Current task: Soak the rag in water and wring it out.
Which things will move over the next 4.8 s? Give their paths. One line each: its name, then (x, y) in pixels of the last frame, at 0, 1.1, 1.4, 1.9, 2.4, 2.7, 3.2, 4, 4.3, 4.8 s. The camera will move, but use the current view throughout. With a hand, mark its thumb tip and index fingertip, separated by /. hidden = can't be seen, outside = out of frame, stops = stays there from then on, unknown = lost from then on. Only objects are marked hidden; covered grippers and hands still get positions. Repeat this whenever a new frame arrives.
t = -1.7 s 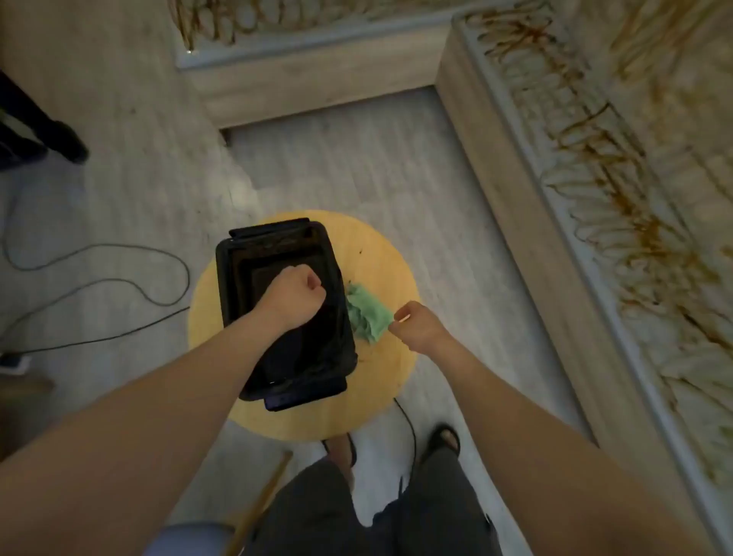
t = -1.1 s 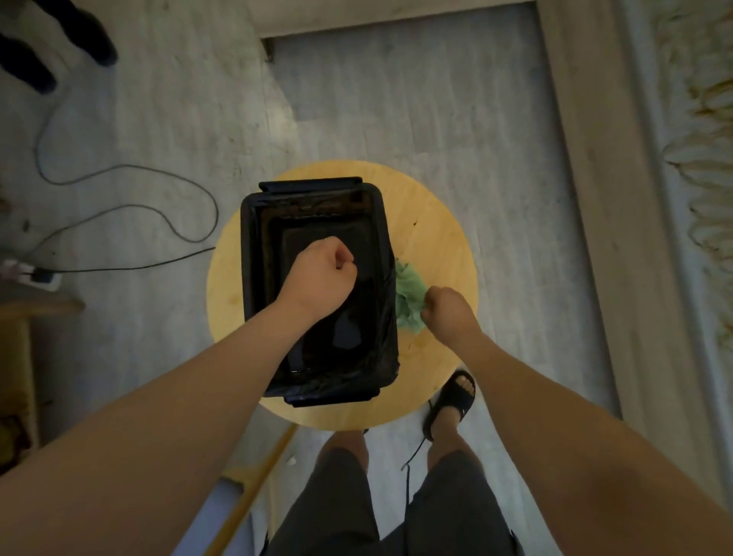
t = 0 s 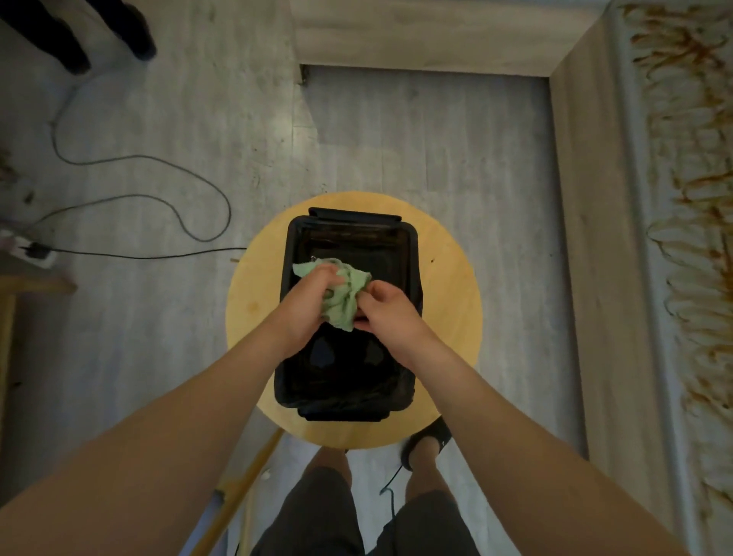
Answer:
green rag: (340, 291) (353, 284) (350, 301) (339, 308) (335, 312) (348, 304) (347, 286) (336, 288) (344, 281) (330, 310)
left hand: (344, 278)/(356, 280) (326, 317)/(332, 330) (340, 294)/(348, 297) (330, 303)/(342, 297) (337, 294)/(349, 294) (349, 301)/(357, 289) (337, 283)/(344, 282) (328, 283)/(352, 289) (349, 289)/(359, 288) (330, 292)/(350, 298)
right hand: (357, 289)/(347, 298) (352, 304)/(374, 288) (346, 318)/(339, 316) (354, 292)/(367, 290) (337, 309)/(340, 323) (362, 286)/(361, 299) (373, 276)/(357, 277) (328, 291)/(337, 300) (333, 290)/(341, 315) (329, 295)/(325, 312)

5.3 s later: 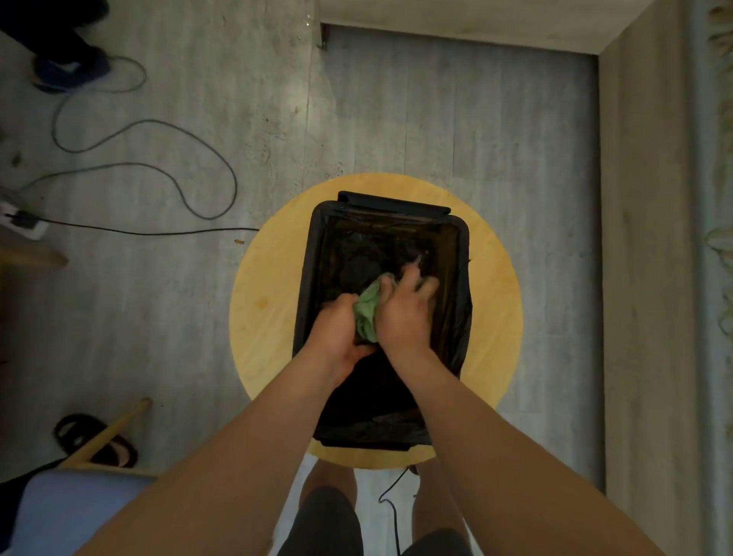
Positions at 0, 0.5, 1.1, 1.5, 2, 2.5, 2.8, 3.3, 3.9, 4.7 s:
green rag: (368, 311) (368, 294) (362, 304) (365, 316) (358, 321) (372, 315) (377, 312) (387, 301) (394, 310) (387, 323)
left hand: (357, 299)/(372, 297) (361, 305)/(375, 309) (362, 309)/(372, 313) (356, 303)/(363, 300) (376, 310)/(386, 312) (382, 314)/(367, 291) (360, 303)/(378, 300) (390, 309)/(377, 269) (395, 331)/(385, 312) (377, 353)/(380, 315)
right hand: (386, 278)/(407, 273) (357, 298)/(361, 329) (355, 300)/(360, 329) (384, 293)/(403, 283) (364, 295)/(368, 311) (385, 304)/(372, 312) (391, 287)/(399, 289) (408, 277)/(386, 284) (404, 307)/(391, 302) (383, 350)/(375, 338)

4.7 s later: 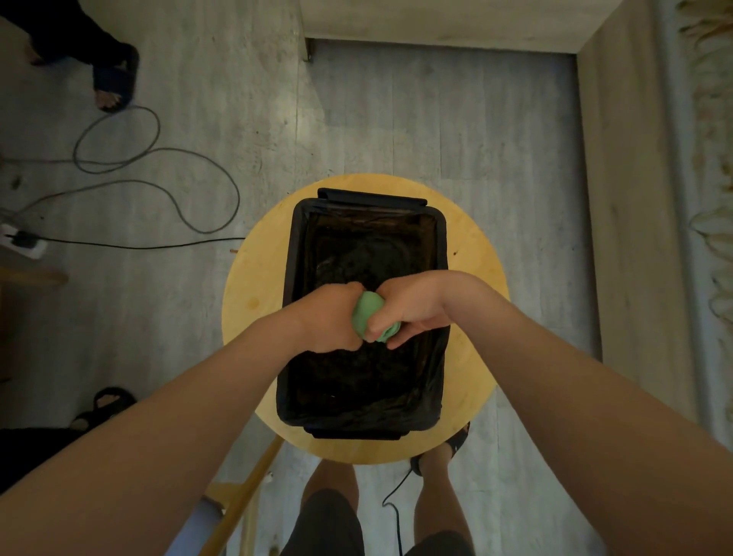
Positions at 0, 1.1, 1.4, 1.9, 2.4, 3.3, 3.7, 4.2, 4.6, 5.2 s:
green rag: (370, 313) (362, 310) (365, 303) (374, 311) (360, 310) (383, 314) (383, 315) (369, 303) (363, 293) (356, 298)
left hand: (361, 343)/(363, 307) (353, 316)/(342, 324) (365, 330)/(360, 316) (380, 333)/(401, 253) (347, 314)/(339, 320) (364, 332)/(390, 270) (351, 309)/(381, 270) (351, 293)/(346, 293) (341, 306)/(338, 315) (324, 339)/(319, 322)
right hand: (366, 338)/(359, 329) (360, 304)/(368, 293) (374, 313)/(382, 309) (378, 349)/(391, 332) (362, 300)/(373, 294) (395, 349)/(398, 343) (377, 346)/(379, 344) (362, 329)/(383, 322) (368, 278)/(382, 280) (378, 290)/(382, 283)

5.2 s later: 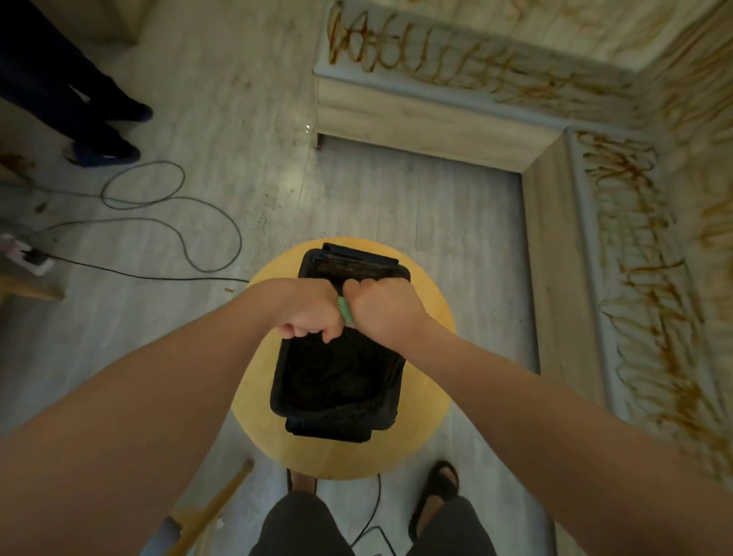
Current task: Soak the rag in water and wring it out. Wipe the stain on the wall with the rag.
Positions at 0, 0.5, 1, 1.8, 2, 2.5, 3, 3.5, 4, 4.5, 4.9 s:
green rag: (346, 311) (488, 291) (714, 249) (636, 19) outside outside outside outside outside outside outside
left hand: (322, 335)/(322, 321) (487, 309)/(469, 275) (717, 251)/(701, 232) outside/(649, 0) outside outside outside outside outside outside outside
right hand: (360, 310)/(364, 303) (495, 306)/(494, 279) (732, 235)/(725, 234) (659, 29)/(658, 22) outside outside outside outside outside outside outside

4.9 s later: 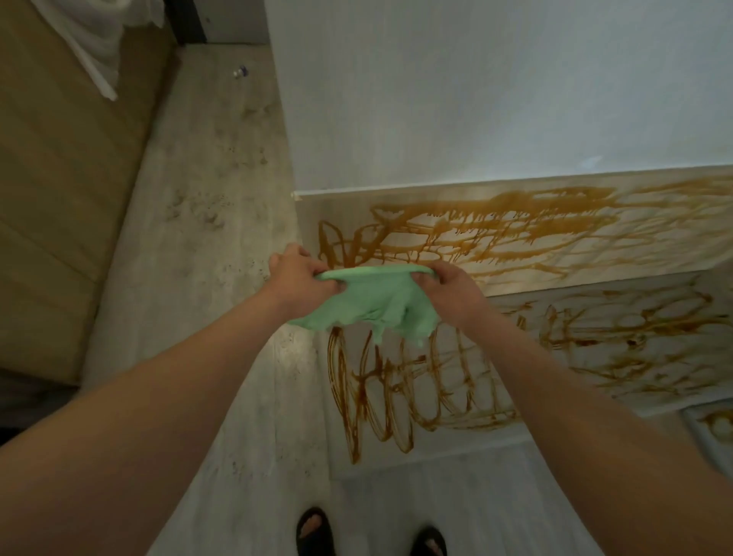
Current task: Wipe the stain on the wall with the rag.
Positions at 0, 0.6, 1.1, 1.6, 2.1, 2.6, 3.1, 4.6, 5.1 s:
green rag: (376, 300) (357, 256) (348, 238) (343, 253) (341, 243) (337, 242) (338, 293) (355, 297) (380, 272)
left hand: (343, 279)/(332, 282) (325, 254)/(329, 248) (318, 244)/(322, 222) (331, 252)/(331, 236) (331, 246)/(325, 226) (323, 247)/(324, 235) (320, 299)/(326, 289) (315, 276)/(311, 286) (326, 273)/(320, 285)
right hand: (415, 270)/(414, 275) (372, 261)/(371, 233) (372, 241)/(368, 220) (355, 249)/(351, 238) (354, 231)/(351, 216) (342, 246)/(350, 232) (350, 295)/(344, 288) (359, 291)/(353, 290) (374, 281)/(378, 264)

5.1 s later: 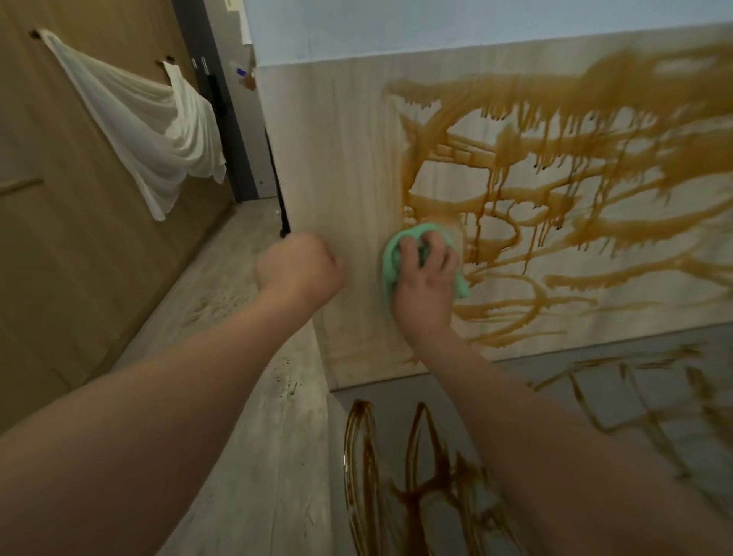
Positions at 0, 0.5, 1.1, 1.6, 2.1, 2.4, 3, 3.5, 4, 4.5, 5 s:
green rag: (419, 259) (438, 189) (422, 146) (435, 136) (477, 278) (485, 249) (467, 339) (526, 309) (531, 266) (570, 184) (652, 156)
left hand: (326, 253)/(317, 274) (364, 162)/(353, 112) (362, 158)/(350, 114) (369, 152)/(355, 121) (371, 167)/(362, 129) (430, 196)/(442, 159) (430, 199)/(440, 163) (426, 198)/(435, 161) (422, 204)/(442, 165) outside (636, 27)/(667, 11)
right hand: (411, 277)/(413, 244) (421, 223)/(422, 156) (401, 181)/(391, 125) (403, 169)/(409, 116) (458, 286)/(498, 252) (461, 260)/(504, 222) (436, 328)/(494, 338) (506, 301)/(568, 300) (548, 238)/(570, 268) (590, 141)/(589, 195) (669, 127)/(694, 170)

